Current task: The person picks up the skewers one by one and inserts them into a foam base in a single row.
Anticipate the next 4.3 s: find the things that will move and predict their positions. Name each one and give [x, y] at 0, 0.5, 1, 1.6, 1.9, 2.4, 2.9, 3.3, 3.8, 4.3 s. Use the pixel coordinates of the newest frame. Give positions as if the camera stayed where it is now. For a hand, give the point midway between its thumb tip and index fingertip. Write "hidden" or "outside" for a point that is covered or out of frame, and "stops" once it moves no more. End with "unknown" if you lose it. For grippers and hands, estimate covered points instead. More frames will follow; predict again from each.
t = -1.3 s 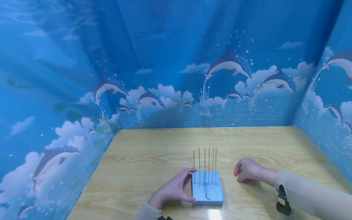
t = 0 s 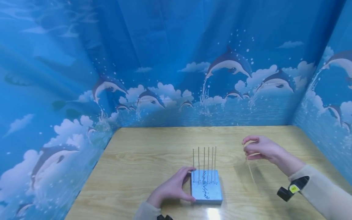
thin wooden skewer: [249, 165] [245, 140] [237, 148] [223, 159] [221, 163] stops
right hand: [242, 148] [244, 141] [235, 150] [222, 161] [220, 164] [218, 165] stops

